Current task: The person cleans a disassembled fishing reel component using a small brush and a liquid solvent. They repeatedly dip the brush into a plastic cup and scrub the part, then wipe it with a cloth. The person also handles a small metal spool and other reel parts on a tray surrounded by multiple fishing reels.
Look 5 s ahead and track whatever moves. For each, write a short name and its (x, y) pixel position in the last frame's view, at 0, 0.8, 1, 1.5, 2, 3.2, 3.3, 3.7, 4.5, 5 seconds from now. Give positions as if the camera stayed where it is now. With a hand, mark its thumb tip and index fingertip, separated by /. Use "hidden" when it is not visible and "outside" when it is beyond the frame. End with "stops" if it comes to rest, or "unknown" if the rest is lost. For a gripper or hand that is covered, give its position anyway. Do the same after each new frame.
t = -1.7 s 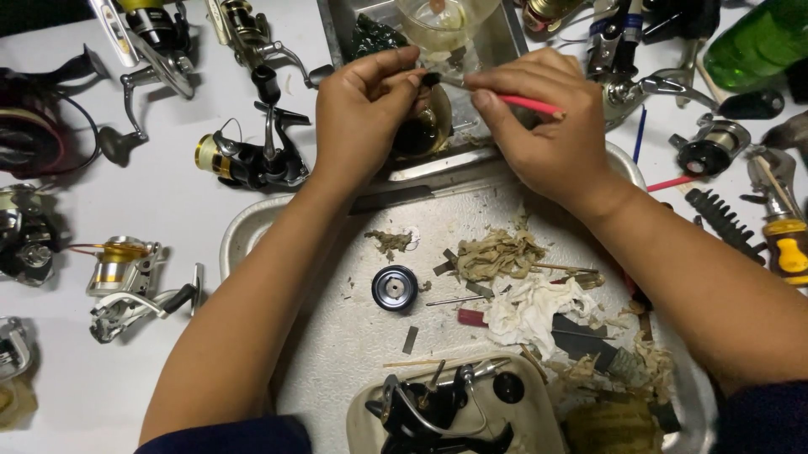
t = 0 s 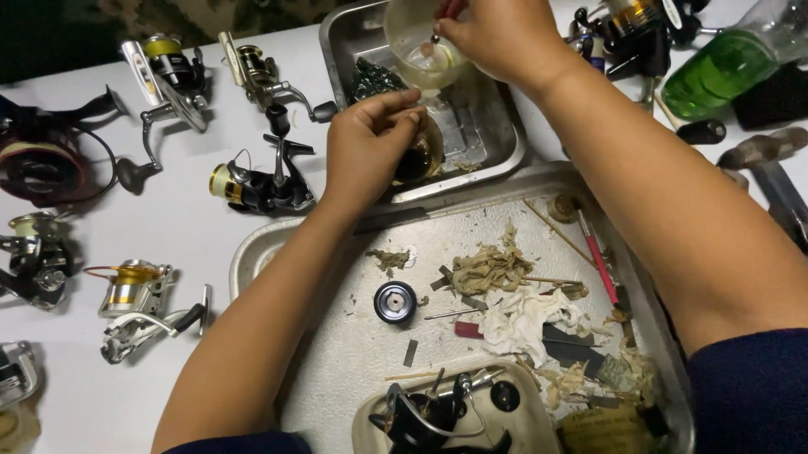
small red-handled brush: (451, 13) (453, 4) outside (502, 61) (486, 110) (482, 122) (482, 121) (481, 140) (481, 130) (481, 133)
left hand: (418, 116)/(420, 96) (420, 116)/(424, 98) (420, 116)/(425, 99) (411, 113)/(419, 99) (418, 116)/(423, 101) (418, 122)/(427, 109) stops
right hand: (436, 27)/(441, 22) (444, 22)/(449, 17) (451, 9)/(459, 10) (484, 63)/(477, 59) (462, 115)/(460, 107) (464, 127)/(461, 116) (463, 132)/(459, 122) (462, 140)/(457, 130) (466, 128)/(463, 121) (465, 133)/(462, 123)

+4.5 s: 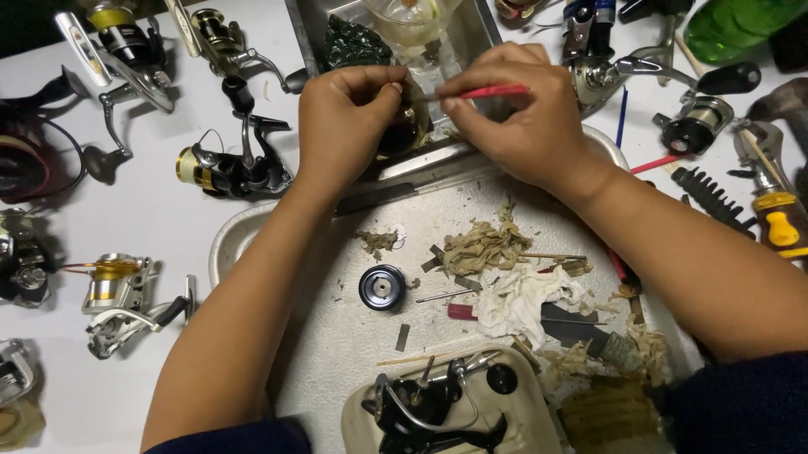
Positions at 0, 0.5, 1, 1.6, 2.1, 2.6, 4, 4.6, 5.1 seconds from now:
small red-handled brush: (467, 93) (467, 98) (463, 102) (473, 77) (461, 104) (463, 103) (463, 97) (479, 72) (480, 67)
right hand: (449, 93)/(446, 84) (449, 99)/(445, 87) (441, 107)/(440, 95) (451, 86)/(446, 78) (442, 103)/(438, 98) (440, 104)/(440, 98) (450, 98)/(448, 91) (456, 88)/(455, 75) (457, 85)/(455, 74)

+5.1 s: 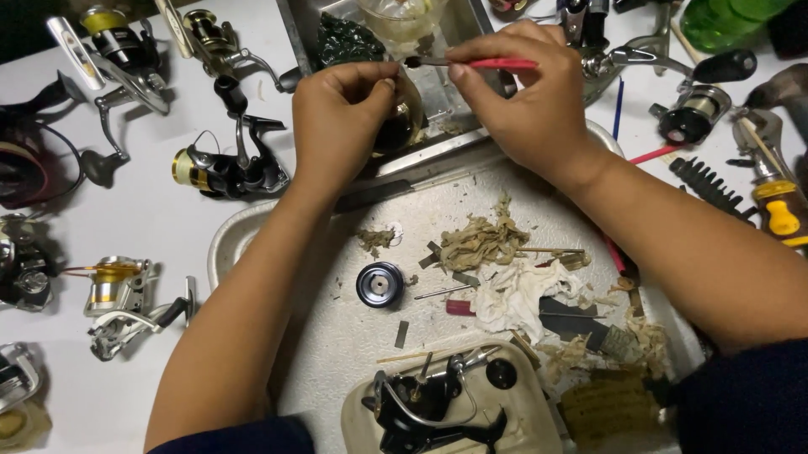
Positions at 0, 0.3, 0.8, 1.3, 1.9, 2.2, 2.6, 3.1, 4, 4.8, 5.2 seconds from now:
small red-handled brush: (471, 63) (467, 82) (468, 79) (473, 75) (458, 96) (451, 115) (465, 82) (462, 85) (472, 68) (481, 62) (471, 75)
left hand: (389, 85)/(400, 70) (390, 84)/(401, 72) (391, 85)/(402, 70) (391, 84)/(401, 71) (388, 85)/(400, 72) (389, 84)/(399, 72) (389, 83)/(401, 70) (388, 83)/(400, 70) (387, 82)/(398, 69) (381, 80)/(393, 68) (392, 77)/(381, 59)
right hand: (449, 81)/(446, 70) (440, 92)/(438, 83) (441, 86)/(442, 83) (444, 80)/(450, 86) (431, 100)/(430, 95) (425, 109)/(425, 103) (435, 87)/(431, 81) (436, 86)/(439, 80) (442, 77)/(443, 72) (453, 65)/(454, 59) (447, 72)/(451, 69)

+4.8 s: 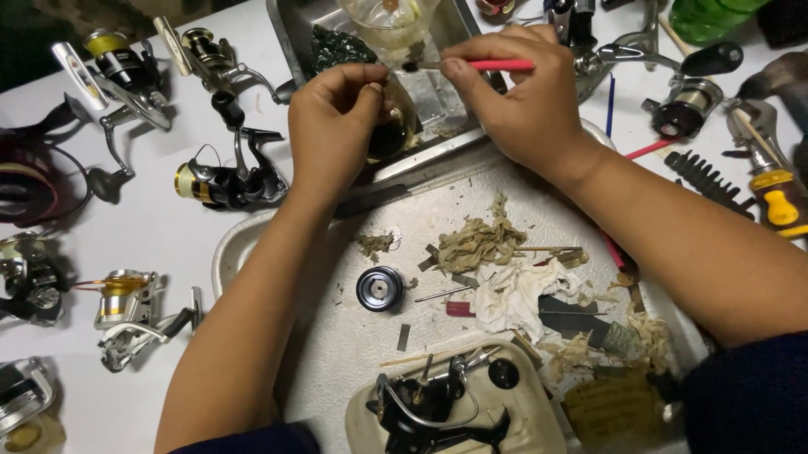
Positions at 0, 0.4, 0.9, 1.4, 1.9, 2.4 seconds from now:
small red-handled brush: (470, 66) (461, 79) (466, 72) (467, 77) (461, 80) (451, 79)
right hand: (443, 69)/(444, 64) (437, 77)/(441, 74) (442, 70)/(443, 64) (438, 78)/(440, 72) (433, 81)/(432, 73) (433, 86)/(426, 75)

